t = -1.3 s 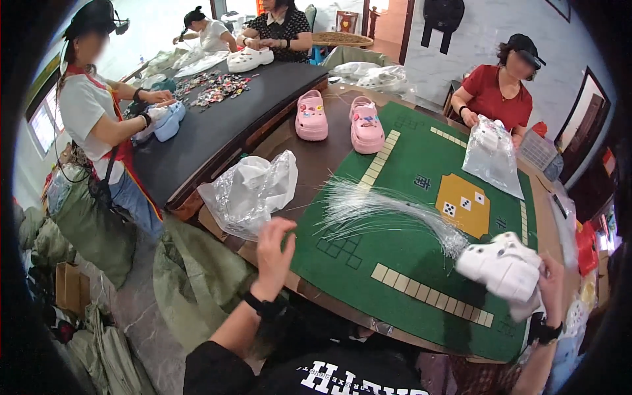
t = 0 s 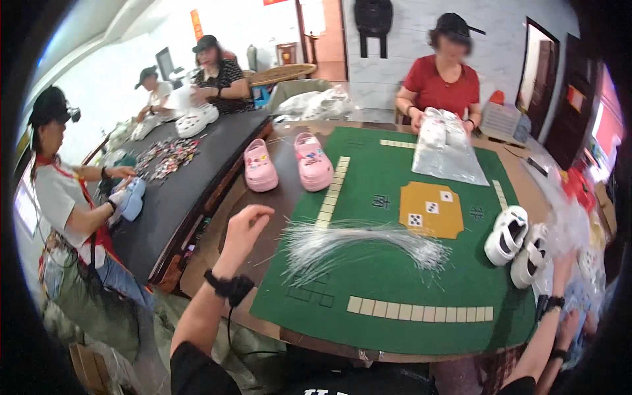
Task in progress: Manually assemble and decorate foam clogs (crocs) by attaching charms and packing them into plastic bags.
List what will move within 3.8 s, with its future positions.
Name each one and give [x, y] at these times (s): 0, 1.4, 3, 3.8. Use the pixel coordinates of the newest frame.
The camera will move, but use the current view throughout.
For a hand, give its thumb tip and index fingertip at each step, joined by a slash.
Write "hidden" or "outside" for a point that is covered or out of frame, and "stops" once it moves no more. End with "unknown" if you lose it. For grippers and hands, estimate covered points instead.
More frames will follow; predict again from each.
pink clog with charms: [260, 165] [272, 195] [312, 271] [310, 271]
pink clog with charms: [313, 161] [303, 169] [353, 300] [358, 290]
clear plastic bag: [563, 219] [552, 317] stops
clear plastic bag: hidden hidden [304, 277] [295, 288]
left hand: [266, 219]/[270, 213] [278, 170]/[277, 165] [319, 314]/[309, 297] [337, 325]/[323, 308]
right hand: [558, 259]/[572, 247] [510, 325]/[511, 325] [385, 319]/[390, 289] [312, 309]/[305, 297]

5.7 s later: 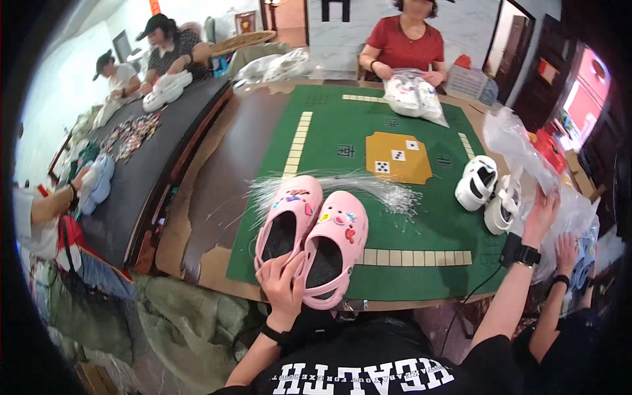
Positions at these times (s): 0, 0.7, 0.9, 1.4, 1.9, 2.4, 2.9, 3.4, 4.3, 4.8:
pink clog with charms: [289, 221] [285, 222] [287, 222] [286, 225] [284, 231] stops
clear plastic bag: [518, 148] [423, 113] stops
thin clear plastic tie: hidden hidden hidden hidden hidden [356, 319] [339, 301] [321, 283] [303, 289] [273, 263]
left hand: [302, 274]/[300, 255] [300, 275]/[297, 255] [301, 274]/[299, 254] [301, 272]/[299, 254] [329, 291]/[336, 280] [310, 285]/[329, 289] [364, 325]/[369, 326] [317, 312]/[329, 301] [281, 311]/[287, 309] [266, 282]/[260, 272]
right hand: [552, 193]/[553, 184] [409, 233]/[405, 226] [409, 235]/[409, 232] [503, 248]/[503, 241] [527, 295]/[524, 287] [396, 334]/[390, 331] [343, 323]/[330, 312] [329, 266]/[326, 269] [321, 250]/[317, 245] [282, 245]/[282, 242]

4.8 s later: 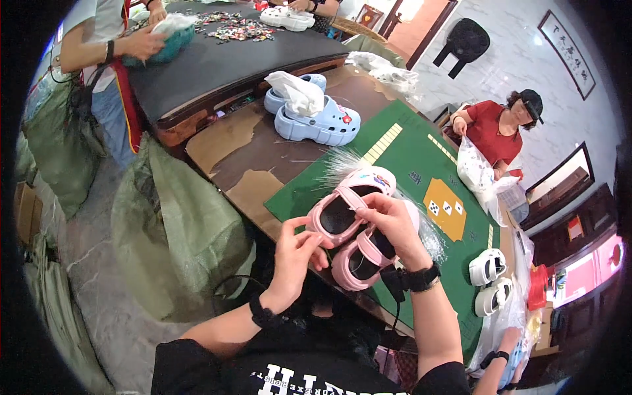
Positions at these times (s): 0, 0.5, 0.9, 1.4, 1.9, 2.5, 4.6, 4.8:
thin clear plastic tie: [334, 222] [353, 211] [353, 218] [379, 246] [360, 223] [402, 274] [392, 278] [384, 282]
left hand: [316, 234]/[310, 222] [346, 213]/[352, 211] [346, 217]/[353, 213] [364, 251]/[374, 240] [341, 218]/[345, 210] [372, 271]/[375, 264] [379, 273]/[379, 265] [370, 274]/[370, 267]
right hand: [358, 212]/[354, 209] [370, 208]/[365, 204] [368, 210]/[367, 205] [384, 258]/[387, 252] [404, 301]/[404, 293] [424, 290]/[424, 283] [413, 282]/[406, 277] [410, 289]/[402, 284]

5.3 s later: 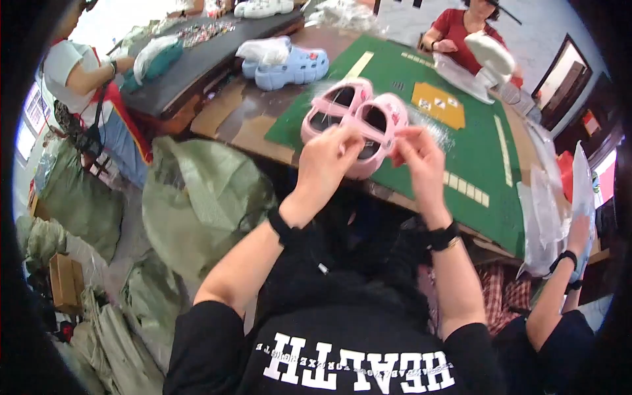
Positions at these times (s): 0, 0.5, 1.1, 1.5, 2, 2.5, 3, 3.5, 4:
thin clear plastic tie: [377, 141] [381, 139] [381, 144] [379, 147] [383, 157] [385, 155] [385, 157] [376, 164] [368, 126]
left hand: [358, 145]/[355, 140] [372, 142]/[371, 136] [372, 147]/[374, 140] [369, 153]/[372, 146] [375, 161]/[377, 151] [378, 163]/[380, 151] [378, 166]/[380, 155] [371, 170]/[372, 162] [317, 146]/[308, 120]
right hand: [401, 140]/[397, 135] [392, 143]/[389, 139] [389, 148]/[384, 145] [385, 153]/[383, 150] [384, 168]/[388, 159] [379, 169]/[389, 156] [381, 170]/[392, 156] [371, 178]/[381, 164] [399, 150]/[407, 136]

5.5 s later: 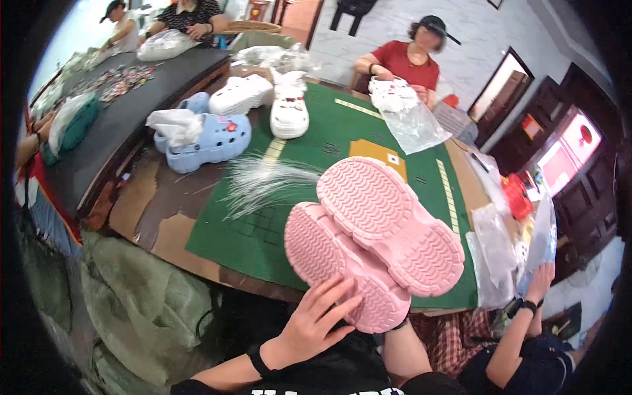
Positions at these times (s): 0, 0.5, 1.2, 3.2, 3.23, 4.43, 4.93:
pink clog with charms: [341, 267] [342, 281] [476, 234] [482, 229] stops
pink clog with charms: [389, 225] [391, 245] [459, 219] [459, 211] stops
light blue clog with charms: [192, 105] [192, 105] [192, 105] [268, 189] [276, 197] [292, 231] [344, 263]
light blue clog with charms: [209, 141] [209, 141] [209, 141] [308, 235] [314, 247] [265, 213] [280, 235]
crumpled translucent plastic bag: [175, 126] [175, 126] [175, 126] [266, 237] [275, 248] [214, 213] hidden
left hand: [350, 328]/[359, 299] [346, 341]/[359, 318] [310, 303]/[316, 291] [251, 258]/[243, 247] [260, 266]/[251, 255] [238, 257]/[242, 254] [269, 275]/[269, 269]
right hand: [394, 218]/[374, 215] [376, 235]/[358, 232] [483, 213]/[483, 223] [365, 296]/[372, 268] [358, 297]/[366, 267] [358, 295]/[364, 279] [354, 296]/[353, 286]

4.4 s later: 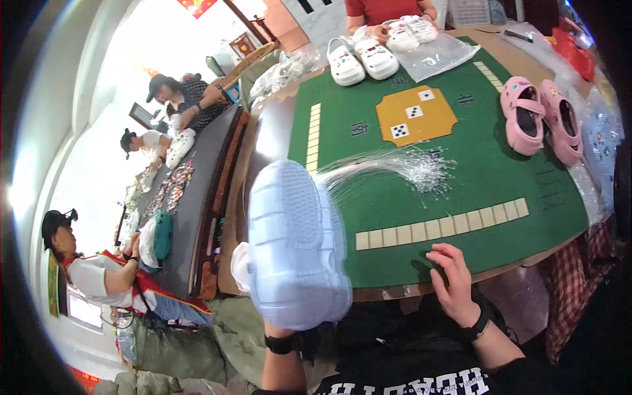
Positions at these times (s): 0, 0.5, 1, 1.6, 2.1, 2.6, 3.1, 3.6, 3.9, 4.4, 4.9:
light blue clog with charms: [321, 247] [382, 257] [392, 262] [402, 262] [404, 257] [302, 233] [302, 241] [307, 245] [307, 242] stops
light blue clog with charms: [288, 244] [314, 253] [327, 254] [335, 254] [332, 253] [357, 236] [346, 244] stops
crumpled translucent plastic bag: [241, 267] hidden hidden hidden hidden [329, 254] [306, 274] [435, 191] [555, 134] [548, 172] [548, 172]
left hand: [292, 283]/[295, 279] [327, 286]/[328, 281] [326, 287]/[327, 280] [325, 282]/[325, 273] [314, 278]/[315, 268] [337, 261]/[315, 240] [333, 294]/[295, 264] [334, 289]/[319, 269] [339, 287]/[328, 266] [350, 289]/[337, 267] [347, 285]/[341, 265]

